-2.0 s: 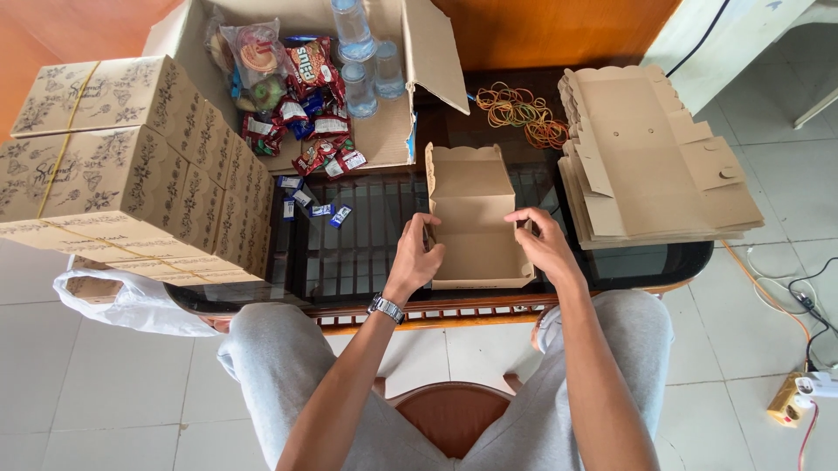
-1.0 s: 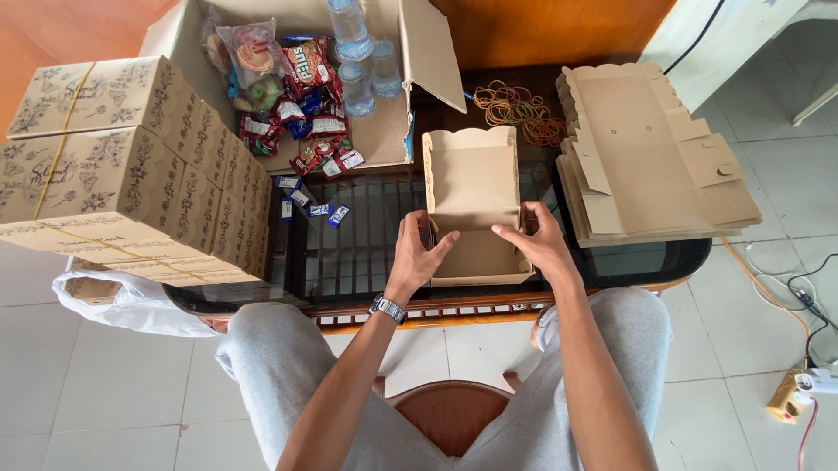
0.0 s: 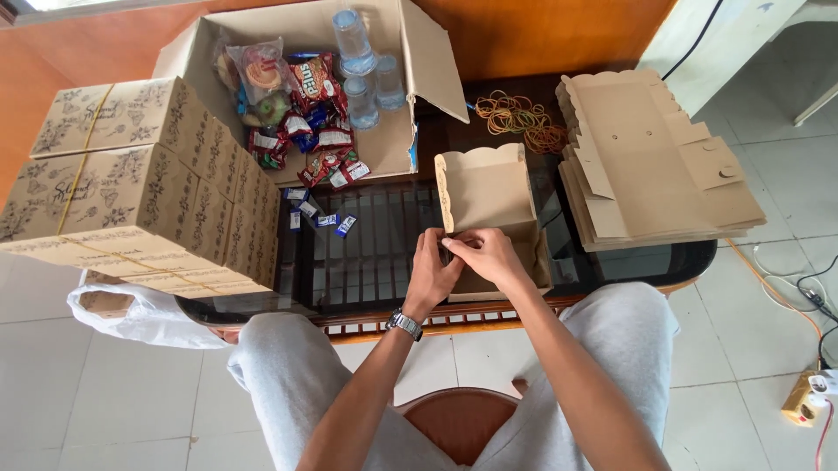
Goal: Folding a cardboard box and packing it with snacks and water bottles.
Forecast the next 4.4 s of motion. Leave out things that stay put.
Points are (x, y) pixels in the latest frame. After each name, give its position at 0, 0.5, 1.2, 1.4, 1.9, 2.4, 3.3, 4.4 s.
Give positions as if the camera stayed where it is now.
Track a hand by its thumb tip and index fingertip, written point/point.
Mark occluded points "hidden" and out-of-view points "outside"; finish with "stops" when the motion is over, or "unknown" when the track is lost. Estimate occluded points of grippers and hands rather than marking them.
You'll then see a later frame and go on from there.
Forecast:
left hand: (460, 252)/(447, 239) (460, 260)/(447, 237) (435, 256)/(430, 237) (433, 257)/(430, 239) (436, 250)/(431, 239) (438, 250)/(430, 242) (441, 246)/(435, 242) (456, 257)/(441, 240)

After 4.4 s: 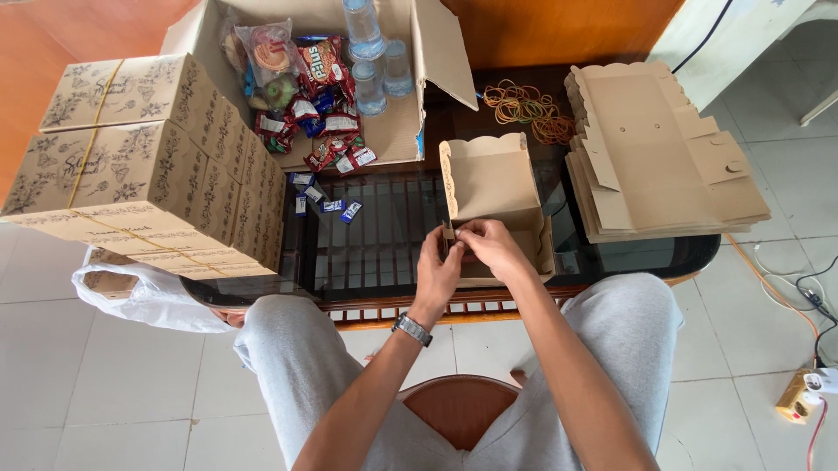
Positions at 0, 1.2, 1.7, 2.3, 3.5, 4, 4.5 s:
left hand: (461, 244)/(446, 227) (455, 253)/(446, 221) (463, 258)/(449, 219) (456, 258)/(447, 221) (534, 235)/(532, 219) (531, 241)/(533, 227) (541, 241)/(540, 226)
right hand: (459, 233)/(455, 235) (462, 230)/(459, 233) (455, 235)/(451, 227) (542, 209)/(549, 199) (548, 248)/(547, 238) (550, 234)/(541, 236) (550, 226)/(548, 230)

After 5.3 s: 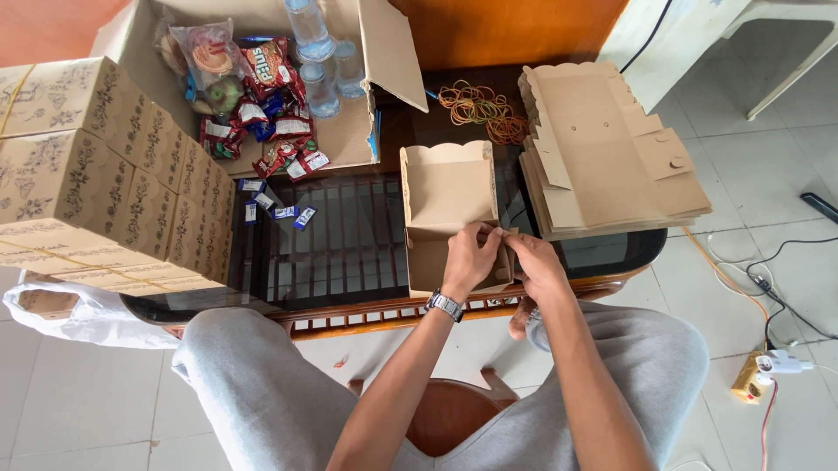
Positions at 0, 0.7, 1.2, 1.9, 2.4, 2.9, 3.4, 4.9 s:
small brown cardboard box with scalloped lid: (453, 224) (450, 225) (450, 225) (448, 223) (448, 221) (449, 222) (453, 224) (427, 227)
left hand: (499, 229)/(496, 232) (498, 231)/(492, 235) (495, 233)/(491, 237) (498, 229)/(491, 233) (498, 232)/(481, 240) (496, 230)/(492, 236) (482, 234)/(493, 237) (386, 217)/(357, 183)
right hand: (505, 234)/(504, 239) (502, 233)/(501, 233) (502, 230)/(502, 237) (501, 224)/(499, 232) (500, 225)/(498, 233) (501, 225)/(498, 234) (496, 227)/(498, 234) (461, 210)/(481, 180)

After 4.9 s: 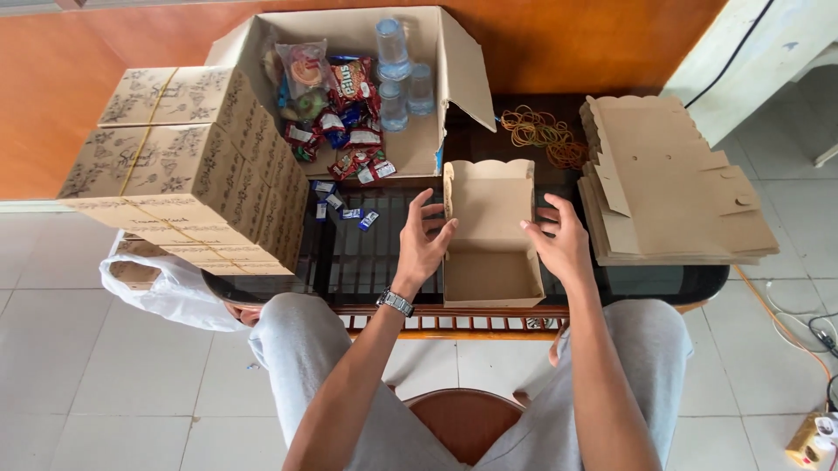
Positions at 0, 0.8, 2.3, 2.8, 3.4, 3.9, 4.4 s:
small brown cardboard box with scalloped lid: (491, 237) (485, 240) (480, 248) stops
left hand: (455, 224)/(429, 190) (430, 221)/(433, 191) (415, 223)/(432, 196) (433, 218)/(434, 198) (432, 225)/(447, 198) (445, 213)/(446, 199) (436, 224)/(446, 197)
right hand: (526, 224)/(546, 198) (528, 229)/(540, 188) (515, 219)/(528, 188) (535, 213)/(528, 189) (528, 214)/(522, 192) stops

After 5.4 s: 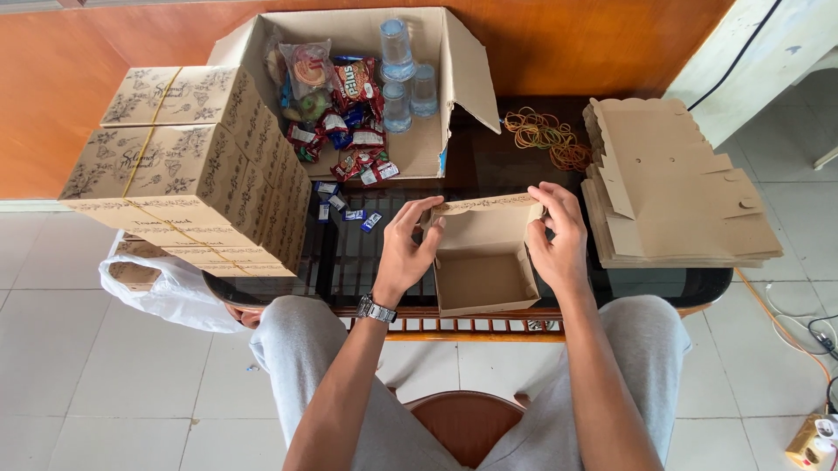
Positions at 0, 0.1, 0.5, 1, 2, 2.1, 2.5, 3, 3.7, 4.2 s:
small brown cardboard box with scalloped lid: (486, 250) (486, 249) (494, 252) (504, 253) stops
left hand: (437, 222)/(443, 199) (437, 223)/(442, 199) (433, 232)/(448, 201) (442, 232)/(457, 204) (448, 224)/(447, 201) (447, 227)/(448, 203) (451, 224)/(449, 205) (450, 226)/(449, 209) stops
right hand: (540, 222)/(529, 191) (537, 218)/(534, 187) (468, 239)/(464, 229) (450, 229)/(454, 221) (460, 227)/(463, 225) (455, 229)/(460, 225) stops

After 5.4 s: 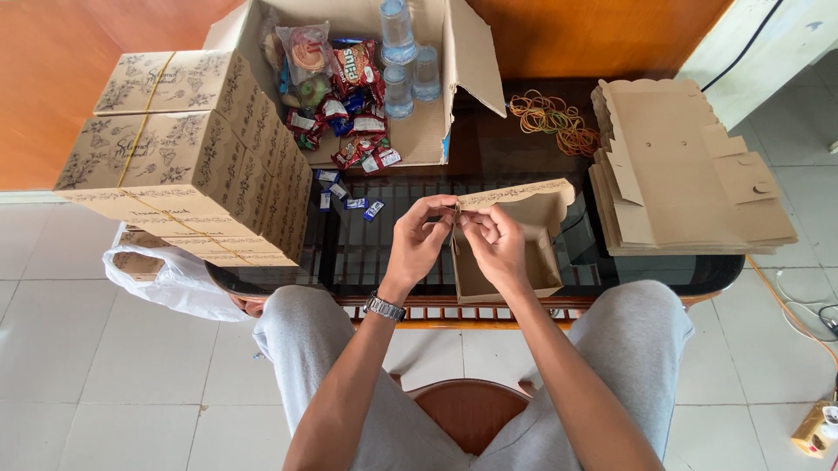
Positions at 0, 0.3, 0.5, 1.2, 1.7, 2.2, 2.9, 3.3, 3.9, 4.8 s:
small brown cardboard box with scalloped lid: (511, 239) (510, 239) (510, 238) (512, 240) (515, 239) (515, 233) (514, 228) (497, 222) (481, 229) (463, 226)
left hand: (447, 220)/(457, 200) (452, 220)/(457, 200) (454, 219)/(457, 199) (461, 219)/(458, 201) (467, 219)/(463, 213) (463, 218)/(463, 213) (468, 226)/(460, 208) (448, 211)/(440, 201) (417, 202)/(416, 192) (507, 239)/(514, 217)
right hand: (461, 220)/(462, 217) (463, 217)/(462, 216) (465, 216)/(464, 215) (466, 219)/(467, 209) (470, 217)/(464, 210) (461, 216)/(462, 208) (465, 214)/(465, 210) (487, 212)/(486, 207) (527, 202)/(540, 169) (517, 198)/(528, 191)

